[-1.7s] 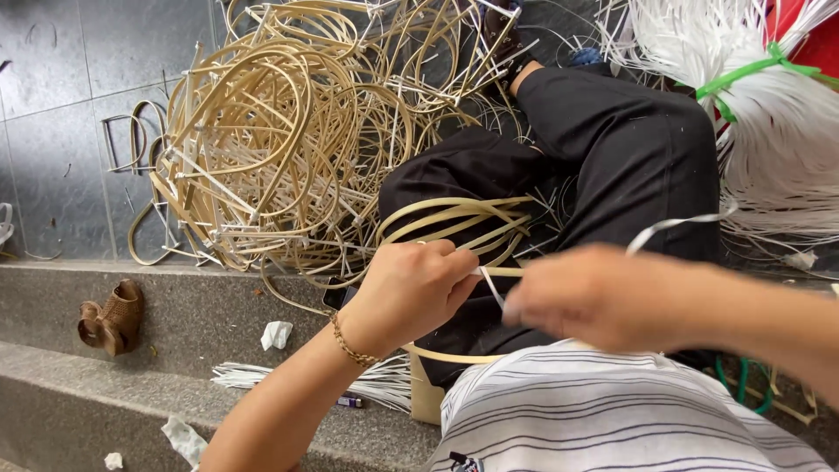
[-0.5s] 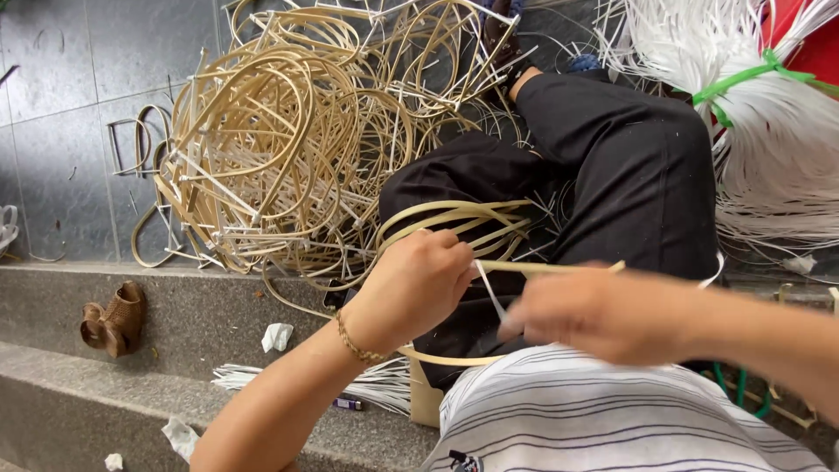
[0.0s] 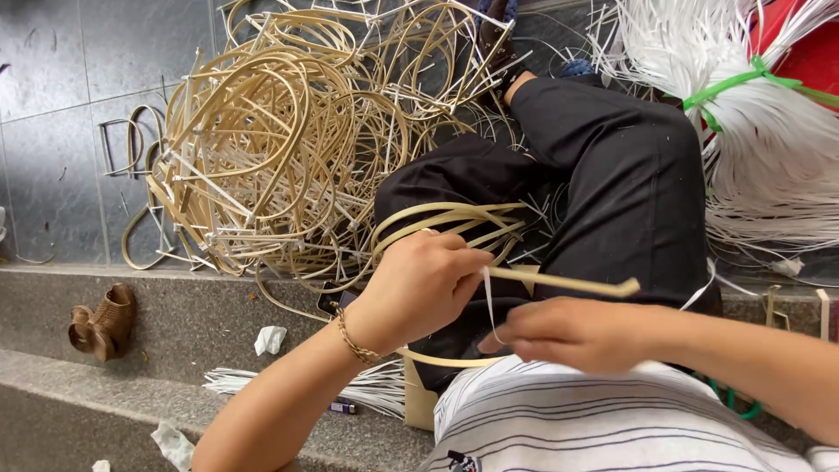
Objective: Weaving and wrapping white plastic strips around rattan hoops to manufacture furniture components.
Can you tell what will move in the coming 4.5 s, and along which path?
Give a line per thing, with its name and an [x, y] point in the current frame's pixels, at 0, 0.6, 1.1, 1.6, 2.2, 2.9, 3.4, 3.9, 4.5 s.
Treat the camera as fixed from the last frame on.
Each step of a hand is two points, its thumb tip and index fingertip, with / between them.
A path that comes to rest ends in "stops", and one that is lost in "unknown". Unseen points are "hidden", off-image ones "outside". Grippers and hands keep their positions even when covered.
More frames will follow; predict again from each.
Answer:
rattan hoop with crossbar: [496, 273] [499, 291] [495, 285] [493, 276] [503, 287] [514, 323] [507, 296] [508, 302] [497, 284]
white plastic strip: [493, 321] [498, 255] [506, 243] [517, 260] [665, 310] [508, 285] [508, 314] [513, 266] [514, 316]
left hand: [479, 278]/[475, 273] [483, 291]/[467, 294] [480, 282]/[464, 290] [480, 276]/[456, 289] [486, 282]/[468, 290] [511, 332]/[482, 324] [492, 295]/[477, 298] [496, 305]/[486, 303] [491, 293]/[476, 296]
right hand: [519, 348]/[499, 348] [507, 269]/[500, 273] [515, 249]/[524, 258] [527, 279]/[521, 277] [518, 332]/[512, 339] [519, 290]/[502, 300] [518, 330]/[512, 335] [517, 289]/[517, 297] [534, 302]/[524, 305]

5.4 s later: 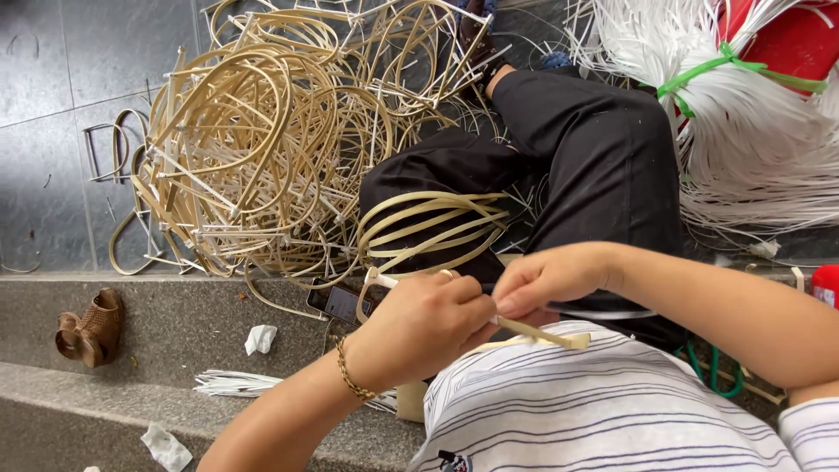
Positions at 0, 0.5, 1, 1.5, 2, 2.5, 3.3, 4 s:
rattan hoop with crossbar: [496, 319] [485, 293] [474, 279] [475, 277] [482, 293] [481, 292] [472, 291] [468, 289]
white plastic strip: [577, 312] [491, 252] [508, 267] [491, 329] [499, 289] [497, 254] [501, 255] [612, 307]
left hand: [496, 326]/[475, 320] [482, 297]/[469, 298] [475, 287]/[458, 291] [476, 286]/[463, 287] [485, 296]/[474, 294] [490, 299]/[474, 297] [486, 299]/[473, 297] [488, 298]/[481, 297]
right hand: [502, 298]/[517, 325] [503, 263]/[499, 272] [516, 279]/[511, 284] [507, 331]/[504, 335] [504, 296]/[504, 308] [512, 261]/[515, 267] [510, 263]/[513, 274] [510, 283]/[513, 293]

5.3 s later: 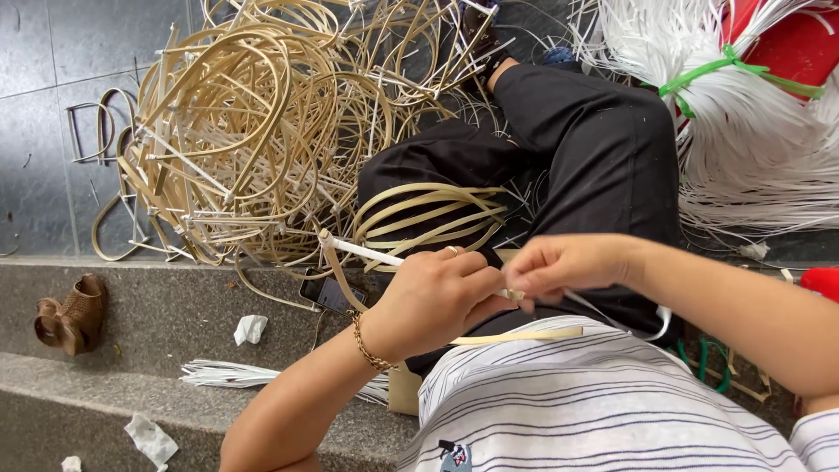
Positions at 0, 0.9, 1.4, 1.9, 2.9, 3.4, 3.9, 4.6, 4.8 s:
rattan hoop with crossbar: [446, 282] [413, 265] [426, 269] [397, 261] [403, 293] [407, 286] [406, 286] [409, 275] [409, 283]
white plastic strip: [590, 305] [555, 130] [417, 229] [365, 206] [420, 160] [484, 310] [512, 133] [480, 196] [495, 156]
left hand: [509, 306]/[487, 295] [473, 196]/[477, 193] [481, 240]/[492, 225] [486, 263]/[483, 246] [479, 254]/[478, 243] [474, 248]/[477, 235] [486, 245]/[495, 232] [510, 249]/[496, 254] [497, 250]/[493, 246]
right hand: [519, 284]/[530, 299] [561, 309]/[567, 294] [506, 263]/[490, 240] [492, 281]/[482, 268] [454, 219]/[459, 217] [509, 268]/[498, 265] [505, 202]/[503, 217] [497, 220]/[503, 244] [498, 212]/[503, 224]

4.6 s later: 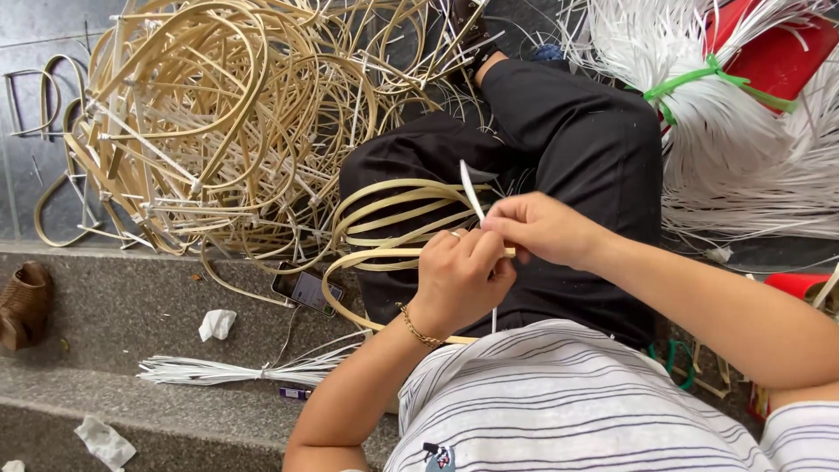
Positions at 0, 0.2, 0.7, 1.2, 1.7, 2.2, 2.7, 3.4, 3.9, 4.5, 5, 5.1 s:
rattan hoop with crossbar: [400, 275] [399, 283] [390, 288] [390, 289] [386, 295] [390, 295] [393, 297] [393, 299] [498, 101] [565, 138] [152, 90] [153, 122]
white plastic strip: [473, 197] [493, 157] [520, 285] [480, 178] [492, 247] [486, 240] [473, 255] [499, 282] [499, 169] [591, 173] [519, 153] [519, 153]
green-handled scissors: [671, 359] [671, 359] [671, 359] [671, 359] [671, 359] [671, 359] [671, 359] [671, 359] [652, 336] [628, 320] [707, 283] [691, 316]
left hand: [504, 254]/[490, 258] [491, 254]/[487, 250] [484, 257]/[472, 251] [486, 265]/[480, 264] [484, 264]/[477, 258] [485, 259]/[472, 252] [465, 258]/[474, 246] [446, 234]/[459, 218] [419, 222]/[427, 204] [520, 249]/[521, 244] [257, 192]/[237, 184] [261, 196]/[233, 183]
right hand: [490, 222]/[493, 247] [493, 215]/[497, 227] [516, 279]/[504, 275] [498, 205]/[476, 200] [497, 254]/[496, 238] [483, 233]/[478, 237] [485, 241]/[463, 216] [630, 255]/[619, 239] [639, 364]/[664, 324] [581, 350]/[597, 285] [670, 300]/[715, 276] [677, 325]/[718, 300]

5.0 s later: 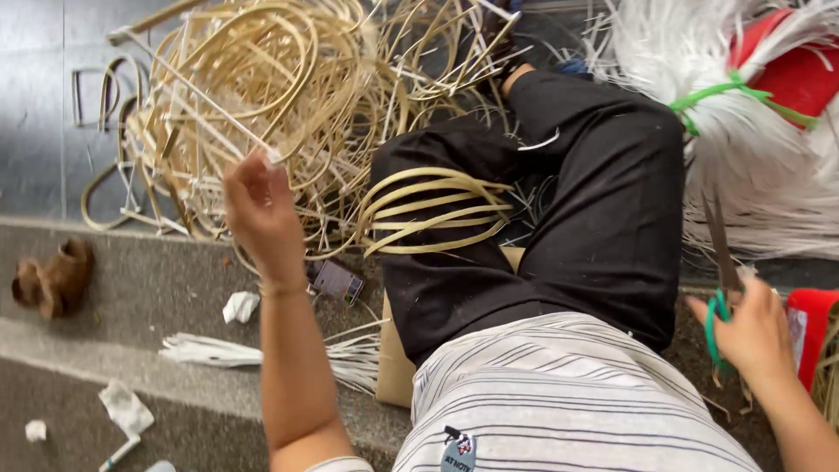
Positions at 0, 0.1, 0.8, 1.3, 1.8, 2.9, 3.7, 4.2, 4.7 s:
rattan hoop with crossbar: [216, 79] [213, 107] hidden hidden hidden hidden hidden hidden hidden
green-handled scissors: [722, 286] [710, 326] [688, 353] stops
long curved rattan strip: hidden hidden [245, 250] [259, 281] [427, 326] [368, 287] [376, 286] [369, 285] [366, 264]
short rattan stick with bent ends: hidden hidden hidden hidden hidden [486, 241] [538, 160] [554, 174] [525, 262]
left hand: [294, 173]/[278, 166] [296, 179]/[274, 166] [236, 299]/[224, 275] [248, 270]/[252, 257] [381, 168]/[372, 145] [476, 234]/[480, 209] [529, 268]/[512, 241] [504, 238]/[486, 218] [455, 201]/[470, 189]
right hand: [686, 307]/[733, 285] [696, 338]/[739, 314] [562, 294]/[567, 233] [458, 355]/[432, 341] [660, 286]/[659, 268] [518, 264]/[496, 233] [546, 142]/[540, 142] [593, 153]/[584, 158] [526, 257]/[522, 272]

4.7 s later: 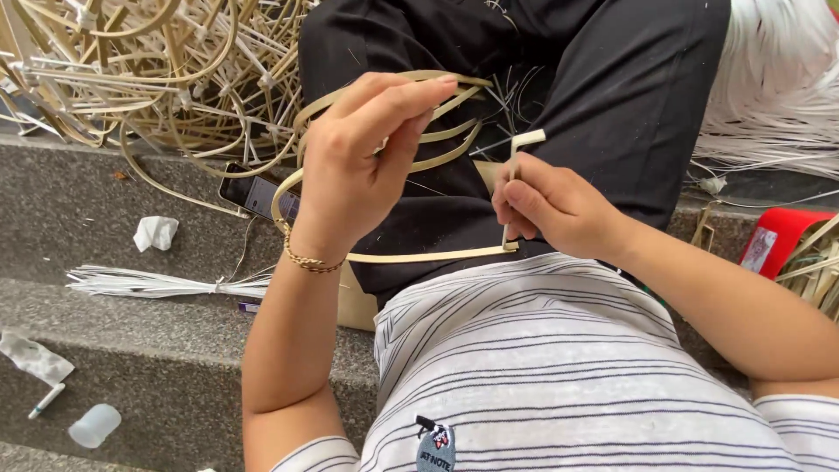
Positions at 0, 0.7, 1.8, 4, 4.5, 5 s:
long curved rattan strip: [279, 207] [312, 190] [377, 140] [313, 221] [299, 220] [290, 228]
short rattan stick with bent ends: [511, 190] [513, 201] [525, 192] [500, 227] [492, 217] [489, 220]
white plastic strip: hidden hidden hidden [815, 17] outside [656, 40]
left hand: [420, 105]/[445, 86] [513, 143]/[513, 131] [502, 123]/[507, 113] [477, 152]/[479, 141] [485, 144]/[483, 133] [496, 160]/[494, 145]
right hand: [513, 185]/[505, 203] [498, 186]/[499, 203] [776, 26]/[786, 28] unknown

